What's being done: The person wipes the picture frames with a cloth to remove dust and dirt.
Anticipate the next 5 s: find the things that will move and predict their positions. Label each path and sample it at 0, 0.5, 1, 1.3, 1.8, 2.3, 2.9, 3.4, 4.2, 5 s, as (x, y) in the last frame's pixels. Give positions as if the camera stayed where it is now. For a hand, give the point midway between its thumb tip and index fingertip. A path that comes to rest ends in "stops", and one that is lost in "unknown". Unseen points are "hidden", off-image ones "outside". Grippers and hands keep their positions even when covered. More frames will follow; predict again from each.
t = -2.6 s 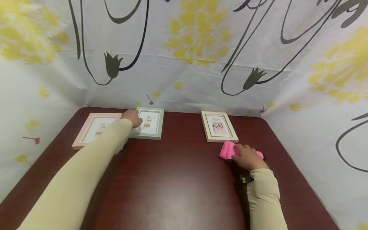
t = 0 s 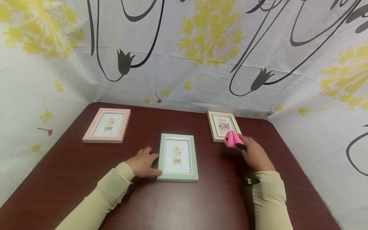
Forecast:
bright pink cloth: (236, 141) (194, 138) (195, 142) (194, 148) (196, 165) (195, 162) (194, 145) (195, 164) (193, 146) (196, 162)
right hand: (240, 141) (196, 138) (193, 143) (194, 149) (198, 166) (198, 162) (193, 146) (198, 164) (194, 146) (199, 162)

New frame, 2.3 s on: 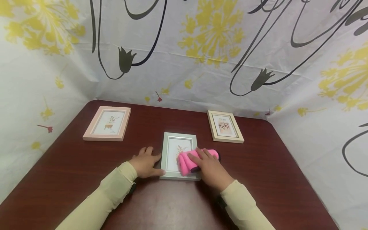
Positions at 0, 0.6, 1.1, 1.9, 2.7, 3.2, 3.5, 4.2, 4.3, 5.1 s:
bright pink cloth: (196, 161) (195, 144) (196, 162) (194, 145) (197, 161) (193, 155) (187, 132) (187, 136) (185, 136) (171, 137)
right hand: (198, 160) (194, 145) (199, 162) (195, 145) (199, 160) (197, 152) (192, 133) (186, 136) (185, 136) (172, 138)

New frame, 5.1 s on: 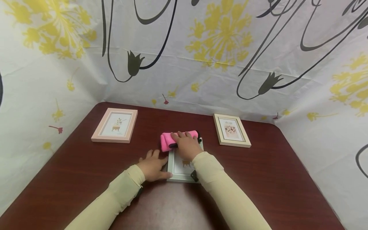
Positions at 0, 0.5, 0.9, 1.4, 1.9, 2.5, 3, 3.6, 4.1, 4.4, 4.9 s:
bright pink cloth: (178, 140) (197, 138) (193, 138) (183, 139) (198, 138) (186, 139) (184, 141) (185, 155) (184, 161) (185, 147) (184, 145)
right hand: (179, 141) (196, 138) (192, 138) (183, 140) (196, 138) (185, 140) (183, 143) (182, 156) (181, 163) (183, 150) (184, 151)

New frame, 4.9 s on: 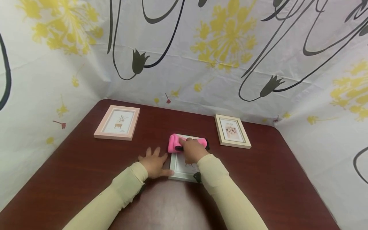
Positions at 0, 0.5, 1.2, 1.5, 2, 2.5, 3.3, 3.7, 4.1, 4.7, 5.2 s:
bright pink cloth: (186, 144) (187, 161) (186, 144) (186, 143) (186, 154) (200, 148) (204, 151) (187, 168) (187, 169) (200, 168) (183, 173)
right hand: (186, 150) (185, 163) (185, 148) (185, 149) (184, 156) (206, 150) (209, 151) (188, 167) (187, 171) (199, 171) (184, 175)

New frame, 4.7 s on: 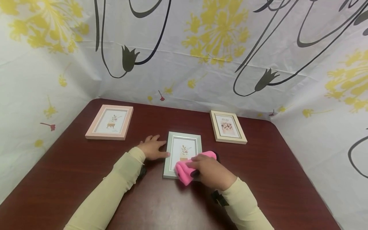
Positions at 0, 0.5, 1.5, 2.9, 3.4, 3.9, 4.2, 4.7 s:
bright pink cloth: (194, 167) (176, 172) (175, 172) (192, 170) (216, 154) (231, 151) stops
right hand: (193, 170) (178, 174) (179, 173) (196, 175) (218, 152) (226, 150) (232, 143) (225, 148)

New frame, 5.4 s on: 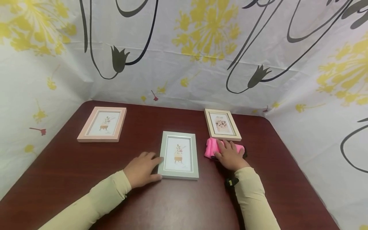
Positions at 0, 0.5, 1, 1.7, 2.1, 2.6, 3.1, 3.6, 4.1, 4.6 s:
mint green picture frame: (178, 155) (169, 141) (159, 121) (155, 118) stops
pale pink picture frame: (103, 124) (103, 124) (103, 124) (103, 124) (103, 129) (103, 135) (112, 159) (157, 163) (182, 163) (183, 163)
left hand: (166, 168) (157, 152) (149, 133) (130, 123) unknown

